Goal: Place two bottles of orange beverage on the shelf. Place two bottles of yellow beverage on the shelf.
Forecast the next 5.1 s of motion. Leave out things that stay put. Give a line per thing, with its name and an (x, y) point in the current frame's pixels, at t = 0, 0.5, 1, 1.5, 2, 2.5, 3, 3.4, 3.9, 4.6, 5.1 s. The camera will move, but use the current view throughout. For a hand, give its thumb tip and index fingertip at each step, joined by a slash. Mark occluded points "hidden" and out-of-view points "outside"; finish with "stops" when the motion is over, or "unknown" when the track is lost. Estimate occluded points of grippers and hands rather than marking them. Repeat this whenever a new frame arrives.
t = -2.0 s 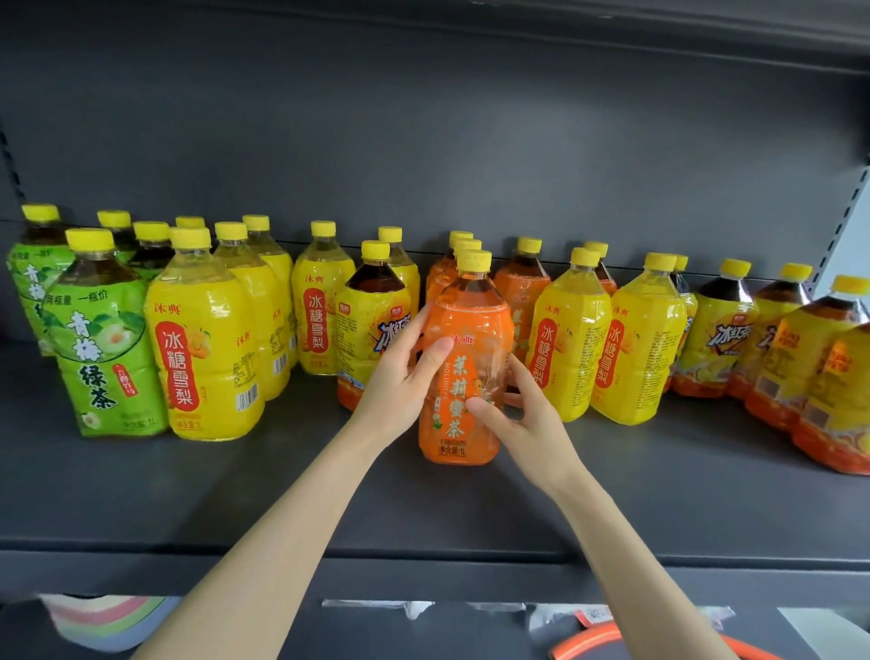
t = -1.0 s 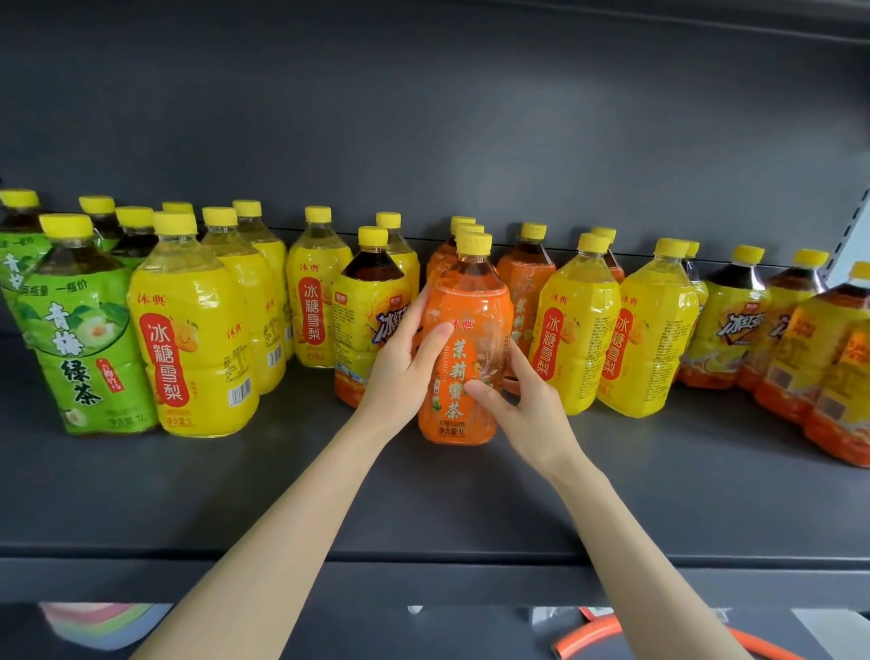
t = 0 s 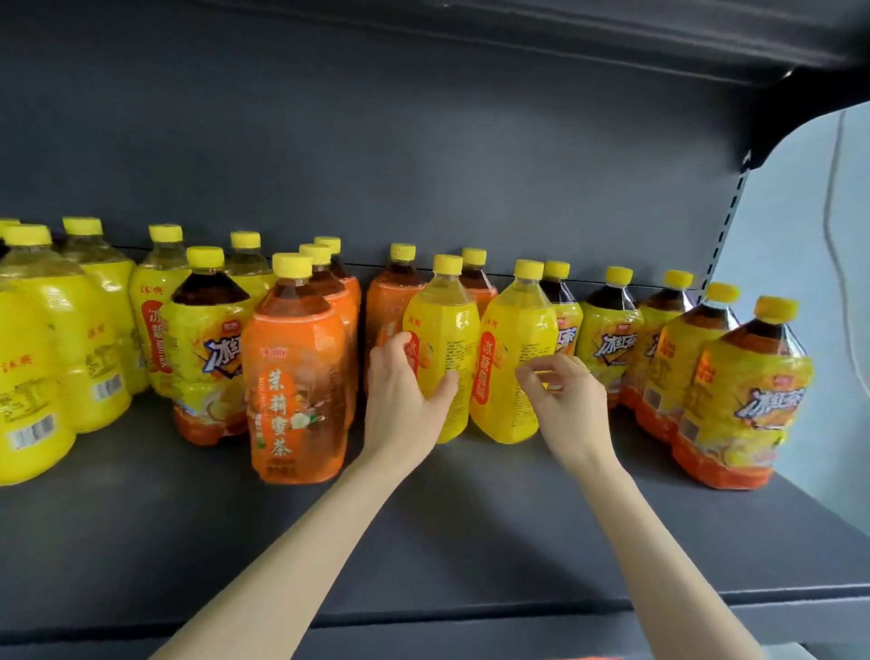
yellow pear drink bottle: (440, 348) (449, 355) (472, 365) (338, 447) outside outside outside outside outside stops
yellow pear drink bottle: (515, 354) (520, 354) (534, 359) (483, 407) (150, 469) (117, 450) (125, 438) (105, 437) (70, 429) (47, 390) (71, 368)
left hand: (454, 369)/(411, 330) (482, 356)/(402, 326) (502, 357)/(458, 339) (388, 416)/(347, 369) outside (82, 370)/(57, 337) (94, 407)/(34, 337) (96, 404)/(55, 307) (67, 378)/(28, 301) outside outside
right hand: (520, 367)/(520, 368) (505, 359)/(549, 337) (531, 341)/(537, 328) (508, 356)/(483, 350) (151, 418)/(190, 401) (97, 414)/(175, 388) (102, 406)/(182, 378) (81, 407)/(169, 377) (58, 400)/(134, 371) outside/(124, 341) (1, 358)/(155, 326)

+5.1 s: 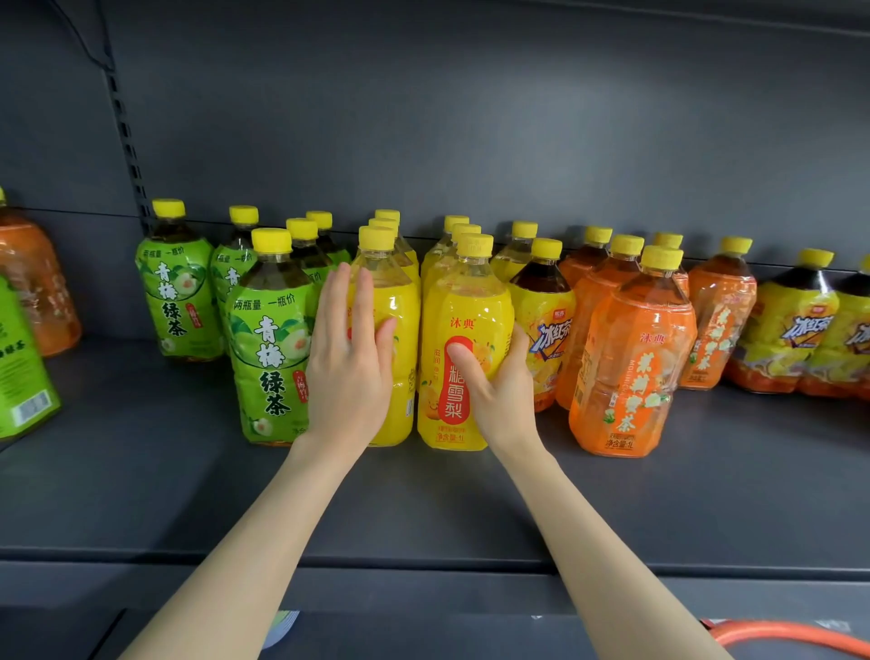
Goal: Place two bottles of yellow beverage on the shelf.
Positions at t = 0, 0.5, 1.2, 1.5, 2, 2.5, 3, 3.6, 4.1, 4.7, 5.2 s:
yellow-label iced tea bottle: (542, 324) (542, 324) (542, 324) (542, 324) (542, 324) (538, 327) (598, 248) (511, 379) outside outside outside
left hand: (387, 309)/(359, 269) (388, 309)/(359, 269) (399, 315)/(366, 273) (393, 319)/(370, 282) (494, 288)/(466, 233) (494, 293)/(460, 239) (497, 296)/(458, 242) (537, 385)/(427, 270) outside outside outside
right hand: (449, 339)/(495, 312) (443, 352)/(500, 312) (444, 357)/(498, 312) (454, 349)/(500, 315) (542, 242)/(568, 213) (546, 252)/(563, 225) (633, 128)/(666, 82) (510, 180)/(549, 122) outside outside outside

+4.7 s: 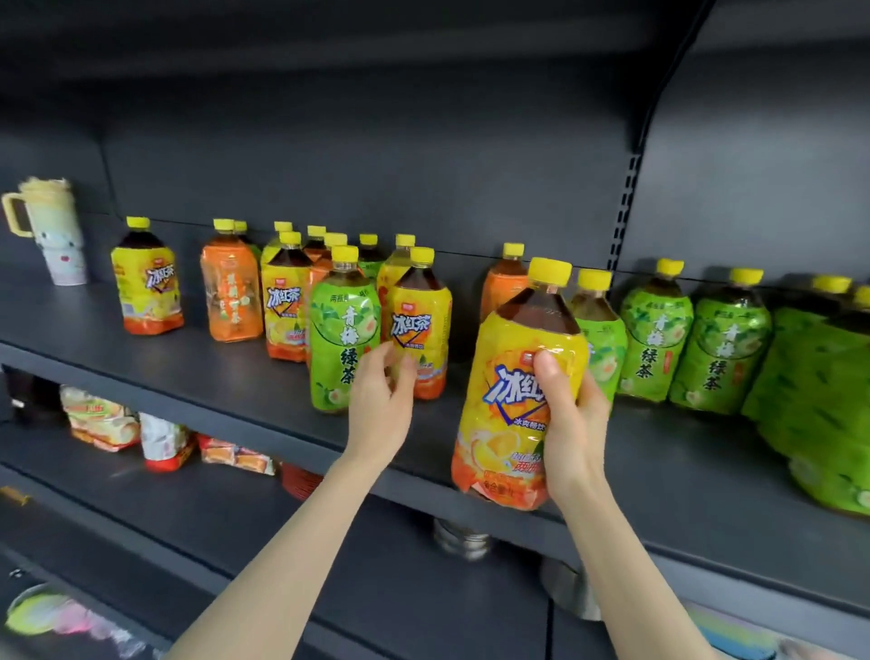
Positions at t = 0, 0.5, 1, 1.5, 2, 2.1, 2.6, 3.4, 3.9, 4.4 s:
yellow-label iced tea bottle: (521, 392) (462, 356) (448, 352) (452, 356) (556, 402) (680, 457) hidden hidden hidden hidden
yellow-label iced tea bottle: (417, 327) (423, 315) (450, 326) (442, 355) (483, 374) (553, 401) outside hidden outside outside
left hand: (410, 353)/(397, 336) (435, 333)/(381, 302) (448, 327)/(409, 312) (423, 358)/(409, 332) (471, 361)/(463, 345) (549, 391)/(539, 372) outside unknown
right hand: (532, 354)/(524, 351) (485, 345)/(498, 342) (481, 344)/(503, 340) (487, 348)/(514, 341) (595, 398)/(608, 391) (721, 447)/(716, 434) unknown

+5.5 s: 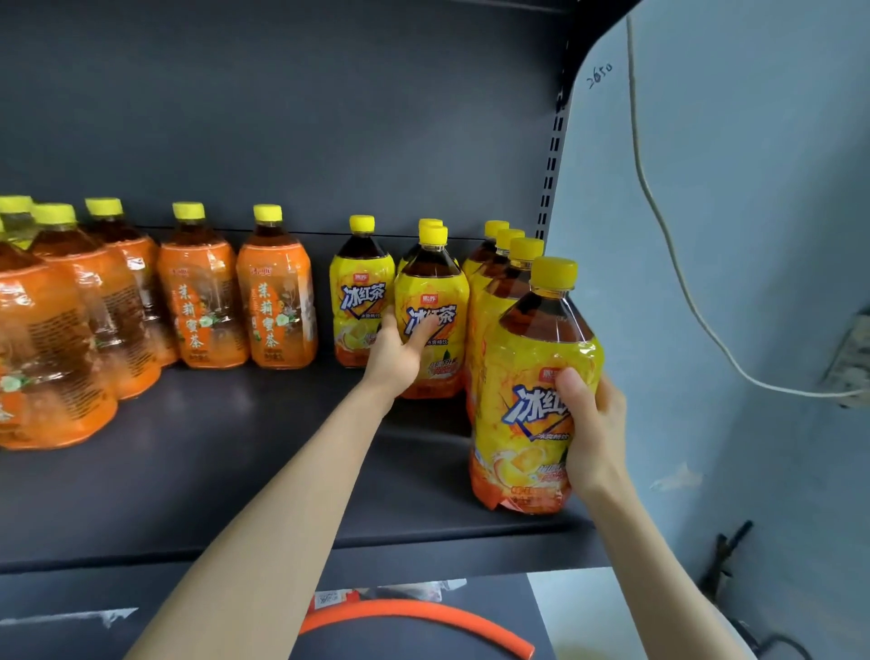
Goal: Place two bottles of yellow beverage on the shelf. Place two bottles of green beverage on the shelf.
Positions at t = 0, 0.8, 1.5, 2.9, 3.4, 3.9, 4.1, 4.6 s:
yellow-label iced tea bottle: (536, 393) (535, 396) (410, 377) (436, 346) (356, 348) hidden hidden hidden
yellow-label iced tea bottle: (431, 316) (428, 269) (428, 269) (428, 269) (428, 269) hidden hidden hidden
left hand: (435, 310)/(410, 301) (417, 314)/(394, 312) (408, 341)/(396, 318) (450, 329)/(405, 305) outside/(26, 375) unknown
right hand: (556, 377)/(536, 358) (557, 378)/(537, 357) (499, 347)/(499, 329) (508, 325)/(537, 307) (216, 359)/(229, 346) unknown

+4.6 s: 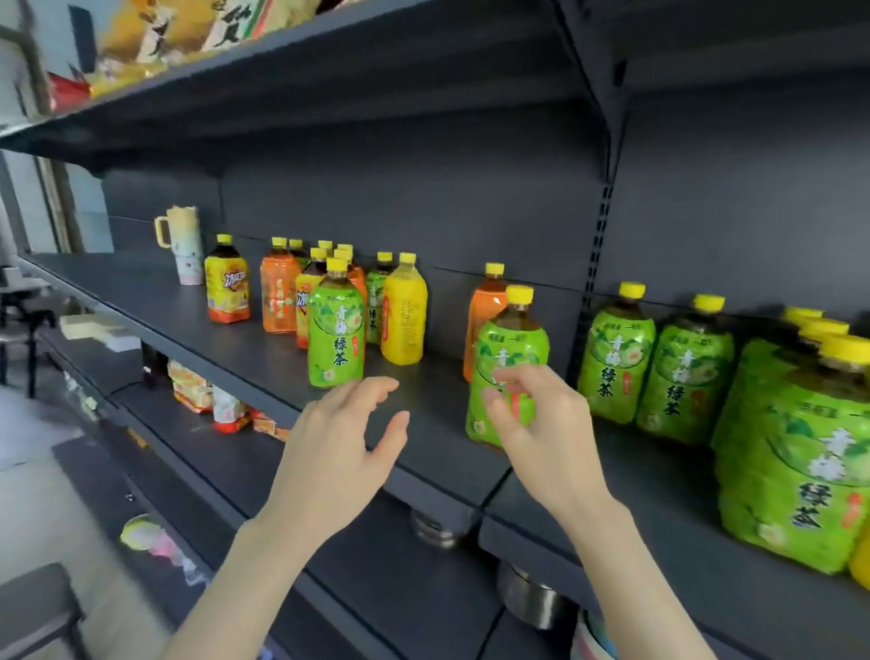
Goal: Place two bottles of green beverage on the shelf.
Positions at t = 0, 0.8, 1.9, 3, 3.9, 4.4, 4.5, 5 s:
green plum tea bottle: (507, 367) (506, 368) (387, 341) (713, 486) (836, 508) stops
green plum tea bottle: (337, 327) (337, 327) (326, 321) (589, 440) (657, 440) (670, 405) (674, 402) (684, 391)
left hand: (407, 414)/(400, 384) (407, 406)/(413, 396) (316, 314)/(309, 297) (558, 398)/(580, 396) (685, 472)/(637, 407) (691, 427)/(645, 385) (690, 422)/(651, 383) (693, 406)/(656, 373)
right hand: (486, 388)/(489, 375) (465, 371)/(533, 362) (358, 341)/(403, 334) (680, 478)/(734, 462) (800, 518)/outside (814, 518)/(854, 476) stops

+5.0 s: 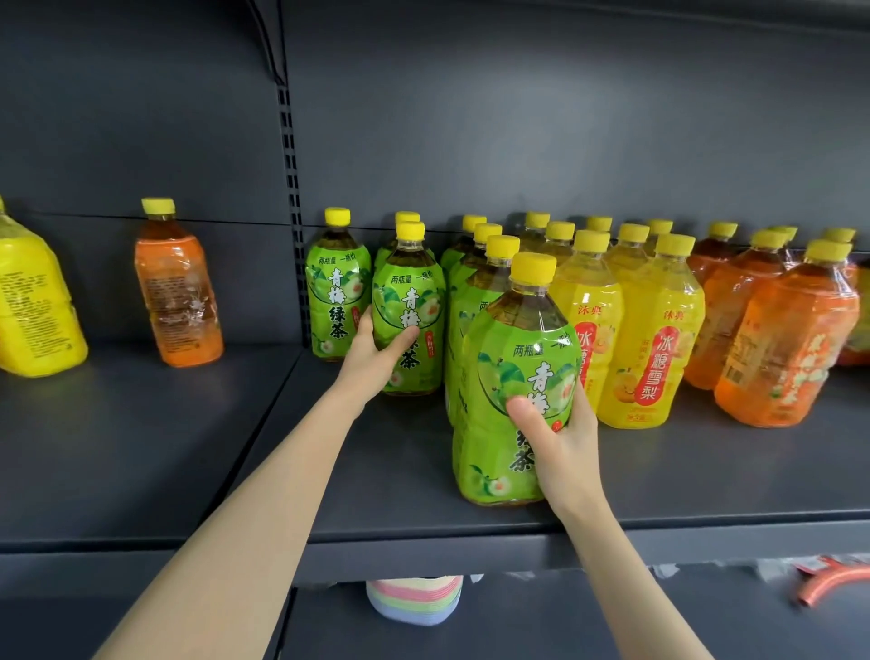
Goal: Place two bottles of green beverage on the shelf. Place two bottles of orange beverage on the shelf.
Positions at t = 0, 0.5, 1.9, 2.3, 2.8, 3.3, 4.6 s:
green plum tea bottle: (517, 385) (515, 385) (411, 342) (410, 335) (410, 342) (410, 342) hidden
green plum tea bottle: (409, 312) (410, 310) (393, 268) (393, 268) (393, 268) (393, 268) hidden
left hand: (416, 325)/(383, 301) (416, 325)/(382, 308) (425, 334)/(391, 302) (412, 334)/(385, 304) (404, 341)/(381, 324) outside outside
right hand: (506, 403)/(523, 355) (507, 404)/(522, 356) (480, 355)/(510, 291) (479, 354)/(509, 292) (480, 349)/(502, 294) (161, 379)/(174, 363) outside

